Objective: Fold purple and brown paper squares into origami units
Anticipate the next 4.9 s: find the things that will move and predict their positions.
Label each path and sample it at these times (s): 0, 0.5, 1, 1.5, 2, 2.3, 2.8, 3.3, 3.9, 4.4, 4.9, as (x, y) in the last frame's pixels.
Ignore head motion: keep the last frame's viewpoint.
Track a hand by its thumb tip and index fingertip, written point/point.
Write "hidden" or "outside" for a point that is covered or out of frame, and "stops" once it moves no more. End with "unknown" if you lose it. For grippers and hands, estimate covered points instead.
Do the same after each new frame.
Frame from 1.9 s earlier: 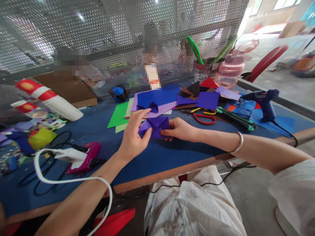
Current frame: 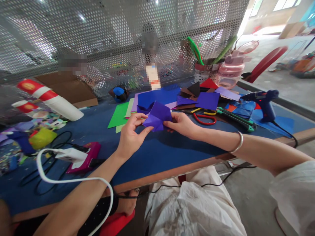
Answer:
purple origami unit: (157, 117) (158, 126) (156, 127) (154, 124) (154, 132) (154, 133) (152, 130) (155, 128) (152, 128) (152, 130) (155, 130)
left hand: (153, 127)/(147, 118) (152, 127)/(148, 116) (153, 130)/(151, 129) (158, 130)/(153, 124) (156, 131)/(154, 128) (156, 128)/(155, 124) (158, 130)/(155, 126) (163, 134)/(158, 123) (157, 131)/(157, 123) (155, 129)/(155, 124) (158, 132)/(157, 126)
right hand: (163, 123)/(165, 125) (165, 131)/(156, 130) (162, 130)/(158, 129) (161, 128)/(164, 132) (161, 132)/(164, 134) (159, 130)/(165, 133) (159, 135)/(158, 134) (161, 129)/(163, 132) (161, 132)/(156, 131) (161, 133)/(153, 127) (160, 132)/(161, 132)

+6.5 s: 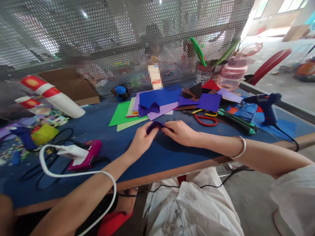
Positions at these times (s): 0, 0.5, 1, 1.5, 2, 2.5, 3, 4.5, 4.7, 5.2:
purple origami unit: (156, 127) (157, 129) (158, 125) (157, 123) (157, 119) (158, 117) (150, 115) stops
flat purple paper square: (209, 102) (209, 102) (209, 102) (209, 102) (209, 102) (209, 102) (209, 102) (194, 103) (192, 111) (189, 109)
creased purple paper folded into a triangle: (187, 101) (187, 101) (187, 101) (187, 101) (187, 101) (187, 101) (187, 101) (182, 100) (181, 101) (177, 99)
left hand: (159, 128)/(157, 132) (161, 132)/(159, 137) (159, 125)/(156, 135) (158, 125)/(155, 134) (155, 124)/(154, 133) (158, 127)/(152, 137) (161, 130)/(153, 141) stops
right hand: (163, 130)/(168, 136) (164, 135)/(168, 141) (164, 129)/(170, 135) (164, 127)/(170, 134) (168, 125)/(169, 132) (169, 121)/(171, 129) (160, 114)/(163, 120) (192, 90)/(190, 90) (182, 106)/(187, 100) (186, 96)/(186, 99)

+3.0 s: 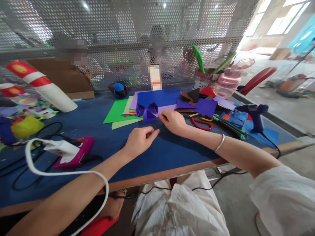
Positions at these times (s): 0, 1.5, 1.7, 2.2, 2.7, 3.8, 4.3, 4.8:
flat purple paper square: (206, 107) (192, 107) (190, 115) (187, 113) (182, 126) (156, 128) (182, 95) (217, 104)
creased purple paper folded into a triangle: (184, 104) (182, 104) (181, 104) (178, 102) (172, 119) stops
left hand: (159, 131)/(151, 141) (160, 132)/(152, 142) (160, 133)/(151, 142) (159, 134)/(151, 142) (159, 132)/(152, 140) (157, 128)/(155, 123) (158, 126)/(155, 125) (159, 127)/(156, 126)
right hand: (160, 115)/(162, 121) (191, 95)/(189, 94) (180, 109)/(185, 104) (185, 100)/(184, 103) (176, 111)/(174, 109) (171, 114)/(164, 115) (198, 89)/(193, 91) (217, 86)/(220, 88)

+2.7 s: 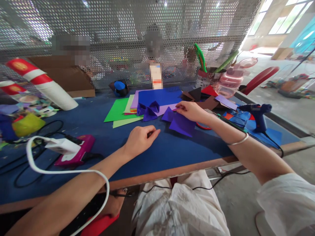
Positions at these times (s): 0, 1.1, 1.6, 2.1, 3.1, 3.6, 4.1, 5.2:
flat purple paper square: (183, 125) (157, 126) (183, 94) (219, 103) stops
creased purple paper folded into a triangle: (168, 115) (168, 115) (168, 115) (168, 115) (164, 109) (158, 121) (157, 120) (155, 120)
left hand: (160, 131)/(153, 139) (159, 127)/(156, 122) (159, 125)/(155, 124) (160, 126)/(157, 125) (158, 119)/(159, 124) (158, 130)/(156, 123) (154, 126)/(154, 119) (155, 125)/(155, 118)
right hand: (177, 110)/(174, 107) (172, 112)/(165, 114) (199, 88)/(194, 90) (218, 85)/(221, 87) (175, 113)/(170, 111) (172, 118)/(167, 111) (173, 117)/(165, 115) (165, 125)/(165, 125)

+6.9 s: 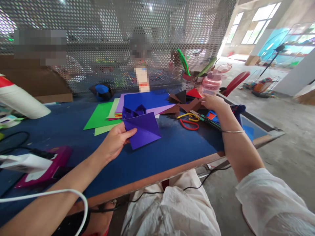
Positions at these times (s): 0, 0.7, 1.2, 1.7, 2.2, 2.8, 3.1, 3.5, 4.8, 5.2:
creased purple paper folded into a triangle: (143, 130) (142, 130) (140, 130) (141, 128) (144, 127) (141, 130) (139, 140) (145, 141) (147, 146) (148, 145)
left hand: (144, 132)/(138, 127) (142, 131)/(138, 126) (140, 130)/(140, 126) (141, 128)/(140, 125) (140, 128)/(138, 125) (139, 127)/(137, 124) (142, 130)/(143, 126) (146, 144)/(143, 126) (136, 159)/(144, 150) (133, 165)/(149, 157)
right hand: (201, 102)/(200, 102) (188, 100)/(181, 96) (152, 140)/(142, 133) (152, 137)/(150, 136) (151, 137)/(151, 116) (153, 131)/(152, 121) (158, 138)/(142, 137) (157, 145)/(151, 145) (151, 142)/(156, 146) (152, 144)/(157, 145)

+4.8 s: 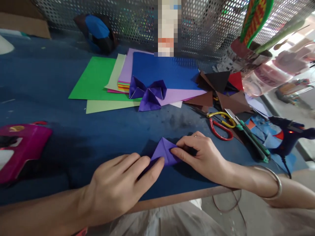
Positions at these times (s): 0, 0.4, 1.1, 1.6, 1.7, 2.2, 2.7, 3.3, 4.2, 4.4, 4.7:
creased purple paper folded into a triangle: (164, 153) (165, 150) (166, 148) (167, 147) (167, 148) (167, 147) (165, 146) (164, 151) (164, 153) (163, 155) (163, 156)
left hand: (147, 171)/(162, 162) (144, 183)/(166, 171) (160, 187)/(171, 164) (160, 189)/(171, 162) (161, 189)/(171, 163) (166, 186)/(173, 162) (167, 187)/(172, 162) (158, 189)/(163, 165) (158, 199)/(158, 172) (149, 207)/(155, 190) (157, 209)/(159, 189)
right hand: (172, 150)/(176, 155) (171, 150)/(176, 152) (172, 146)/(176, 149) (172, 145)/(176, 149) (172, 145)/(177, 149) (172, 146)/(177, 146) (178, 153)/(169, 151) (180, 159)/(170, 157) (180, 159)/(171, 157) (180, 160)/(171, 157) (180, 162)/(171, 160)

